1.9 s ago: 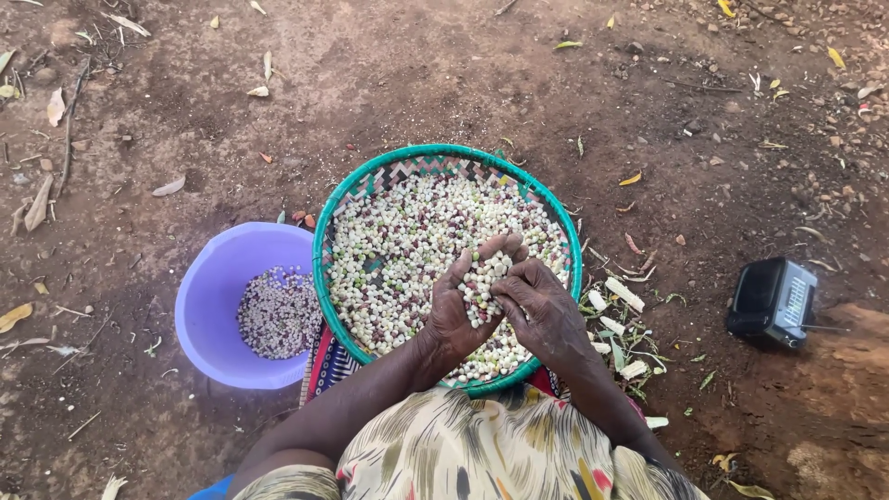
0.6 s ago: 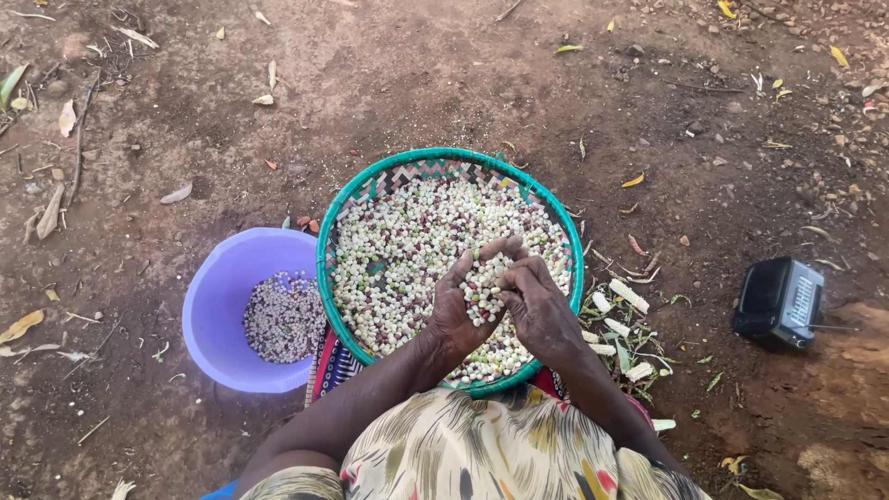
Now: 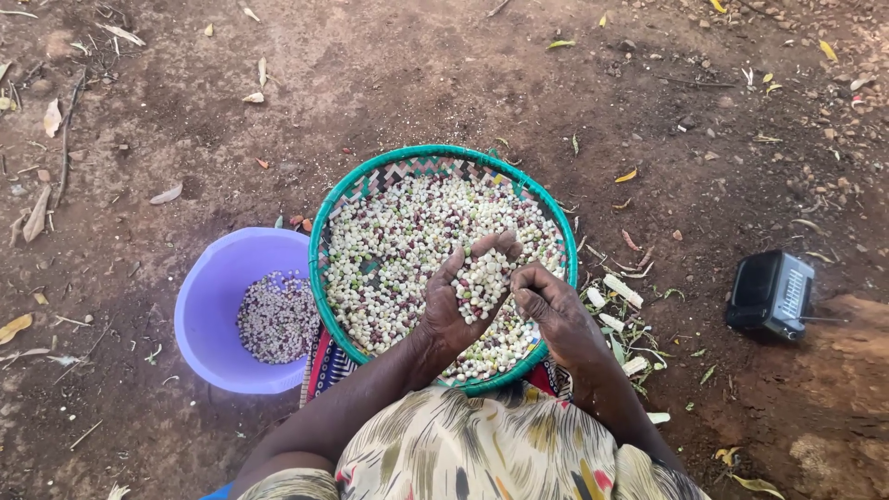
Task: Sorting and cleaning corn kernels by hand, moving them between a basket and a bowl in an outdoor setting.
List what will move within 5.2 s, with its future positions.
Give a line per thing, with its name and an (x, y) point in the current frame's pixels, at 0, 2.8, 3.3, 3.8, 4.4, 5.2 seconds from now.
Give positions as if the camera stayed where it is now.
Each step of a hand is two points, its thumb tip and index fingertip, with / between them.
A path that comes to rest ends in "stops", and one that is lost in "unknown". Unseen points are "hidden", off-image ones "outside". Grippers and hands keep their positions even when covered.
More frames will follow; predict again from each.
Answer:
purple plastic bowl: (256, 310) (256, 310) (256, 310) (256, 310) (256, 310) (212, 315)
handful of corn kernels: (481, 283) (440, 260) (432, 256) (341, 274) (251, 317) hidden
left hand: (459, 247)/(494, 232) (412, 226)/(447, 212) (403, 223)/(438, 208) (301, 250)/(330, 224) (224, 317)/(199, 331) (246, 368)/(245, 359)

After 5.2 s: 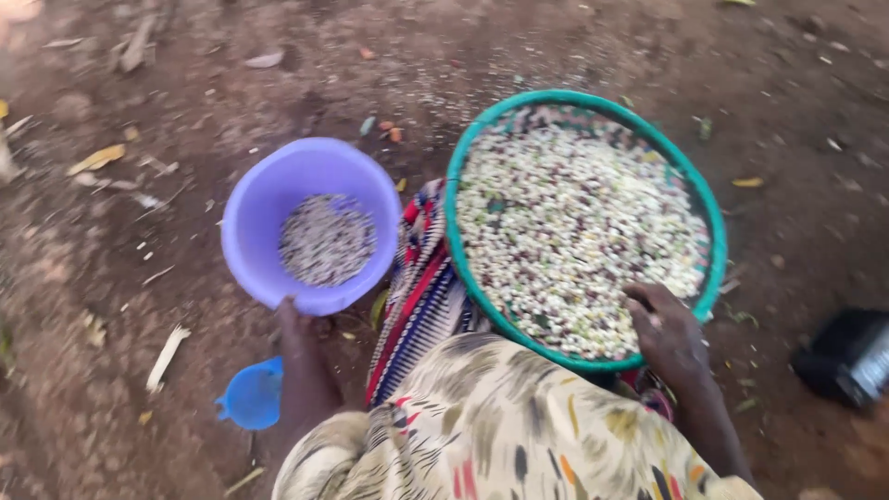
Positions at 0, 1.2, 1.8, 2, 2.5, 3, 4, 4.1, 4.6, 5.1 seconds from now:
purple plastic bowl: (313, 226) (308, 268) stops
handful of corn kernels: hidden hidden hidden hidden hidden hidden (675, 244) (690, 245) (637, 257) (620, 229)
left hand: (308, 276)/(306, 265) (533, 336)/(524, 323) (527, 333)/(520, 319) (527, 333)/(520, 320) (536, 334)/(521, 318) (542, 321)/(528, 309) (604, 210)/(637, 204) (606, 207)/(644, 199) (617, 217)/(656, 208) (602, 198)/(640, 176)
right hand: (631, 307)/(624, 294) (757, 318)/(811, 296) (567, 297)/(556, 293) (598, 290)/(585, 287) (634, 275)/(642, 254) (539, 345)/(536, 321) (730, 227)/(702, 208) (761, 231)/(724, 201) (829, 301)/(798, 216) (658, 252)/(636, 225)

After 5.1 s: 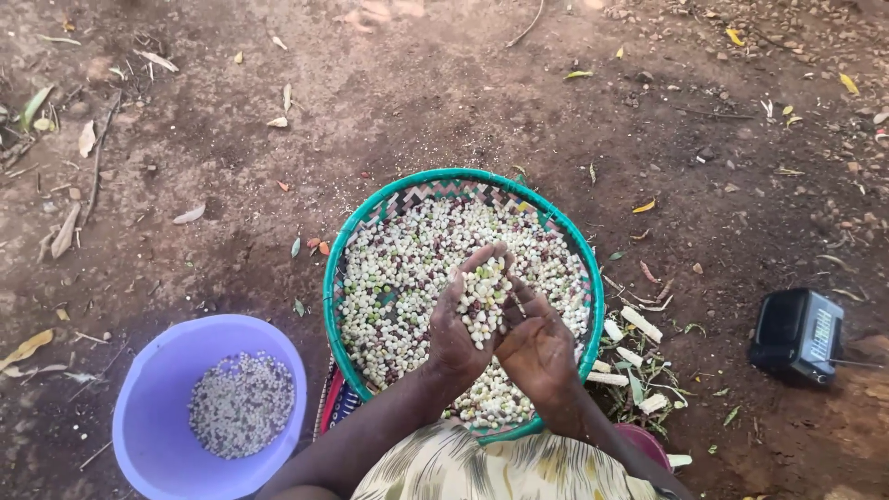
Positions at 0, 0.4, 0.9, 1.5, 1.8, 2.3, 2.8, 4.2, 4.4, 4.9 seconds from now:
handful of corn kernels: (483, 299) (502, 313) (540, 305) (469, 298) (401, 309) (242, 400) hidden hidden hidden hidden
handful of corn kernels: hidden hidden hidden hidden hidden hidden hidden (561, 308) (538, 320) (502, 305)
left hand: (456, 278)/(490, 248) (468, 312)/(504, 253) (474, 289)/(503, 262) (442, 267)/(472, 257) (367, 280)/(395, 264) (204, 406)/(222, 384) (286, 292)/(225, 268) (484, 281)/(518, 258) (488, 288)/(523, 268) (468, 277)/(501, 251)
right hand: (543, 303)/(519, 282) (525, 291)/(497, 275) (581, 287)/(552, 262) (519, 309)/(513, 295) (487, 332)/(495, 299) (456, 362)/(467, 321) (447, 397)/(452, 361) (631, 292)/(577, 253) (643, 324)/(585, 258) (582, 297)/(557, 265)

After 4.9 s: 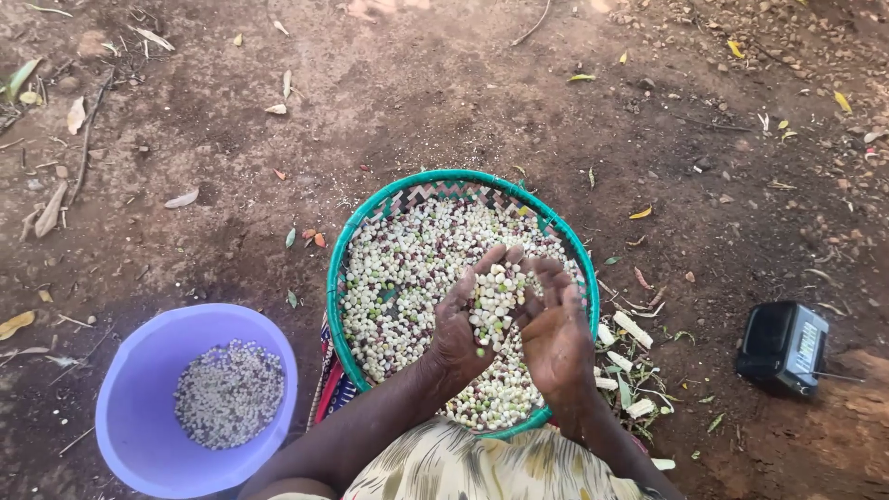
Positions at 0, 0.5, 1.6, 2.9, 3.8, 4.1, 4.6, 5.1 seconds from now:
handful of corn kernels: (496, 301) (491, 308) (502, 309) (196, 388) hidden hidden hidden hidden
handful of corn kernels: hidden hidden hidden hidden hidden (464, 384) (530, 298) (544, 297)
left hand: (464, 272)/(496, 249) (465, 304)/(482, 244) (470, 275)/(507, 258) (153, 395)/(173, 362) (555, 253)/(561, 220) (488, 246)/(496, 236) (486, 255)/(505, 249) (491, 269)/(525, 252)
right hand: (574, 295)/(550, 265) (520, 301)/(498, 280) (628, 310)/(574, 246) (453, 393)/(467, 363) (440, 402)/(441, 368) (466, 396)/(445, 377) (552, 278)/(535, 273) (636, 299)/(592, 242)

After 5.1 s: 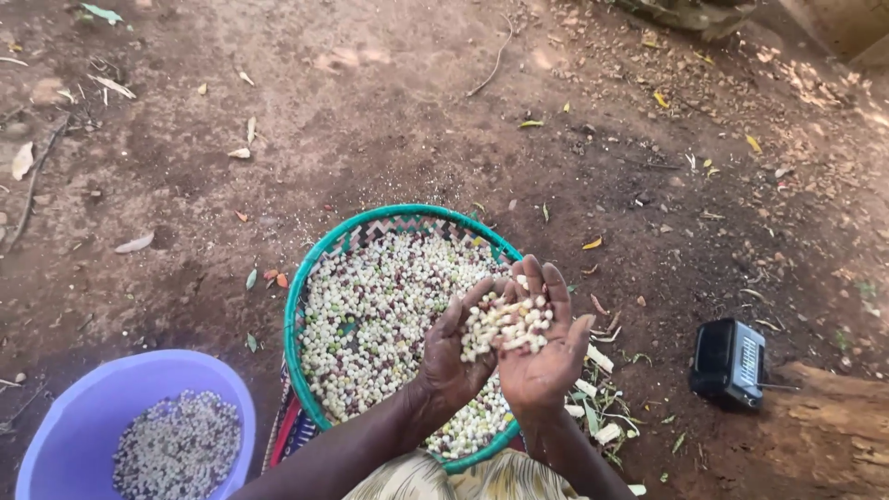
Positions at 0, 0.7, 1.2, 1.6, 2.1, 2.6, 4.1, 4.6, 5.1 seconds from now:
green-rimmed woven basket: (418, 337) (418, 337) (418, 337) (418, 337) (418, 337) (418, 337) (432, 314) (436, 319) (420, 312)
handful of corn kernels: (508, 324) (457, 315) (477, 328) (514, 311) (463, 316) (344, 320) hidden hidden hidden
handful of corn kernels: hidden hidden hidden hidden hidden hidden hidden (436, 387) (480, 311)
left hand: (457, 299)/(488, 281) (428, 293)/(460, 262) (440, 323)/(433, 257) (451, 299)/(482, 277) (437, 283)/(473, 267) (310, 294)/(340, 265) (319, 323)/(289, 283) (329, 323)/(304, 285) (458, 264)/(464, 246)
right hand: (591, 321)/(548, 269) (502, 318)/(480, 297) (505, 309)/(483, 287) (579, 309)/(538, 264) (574, 322)/(557, 267) (456, 343)/(454, 329) (388, 320)/(399, 306) (428, 398)/(420, 391) (491, 293)/(478, 291)

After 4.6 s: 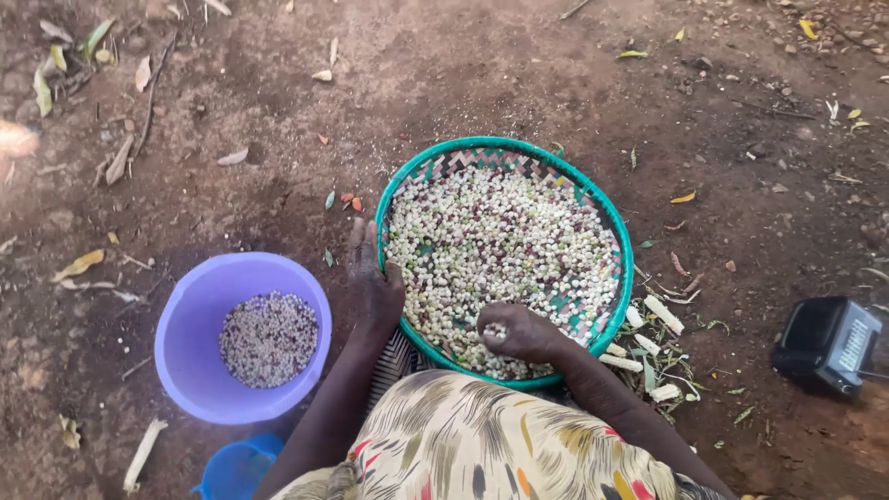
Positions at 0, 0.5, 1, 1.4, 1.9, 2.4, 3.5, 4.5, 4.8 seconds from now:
handful of corn kernels: (496, 331) (548, 261) (581, 239) (535, 250) (518, 250) (534, 261) (529, 262) (531, 258) (524, 253)
left hand: (398, 257)/(376, 216) (534, 206)/(543, 188) (510, 230)/(538, 218) (502, 225)/(534, 211) (494, 221)/(519, 204) (502, 250)/(525, 189) (499, 228)/(543, 210) (505, 226)/(550, 209) (495, 222)/(540, 203)
right hand: (487, 340)/(480, 332) (561, 243)/(548, 240) (644, 226)/(604, 191) (659, 254)/(610, 185) (578, 248)/(562, 223) (556, 250)/(534, 228) (565, 255)/(561, 235) (567, 265)/(561, 260) (575, 280)/(572, 273)

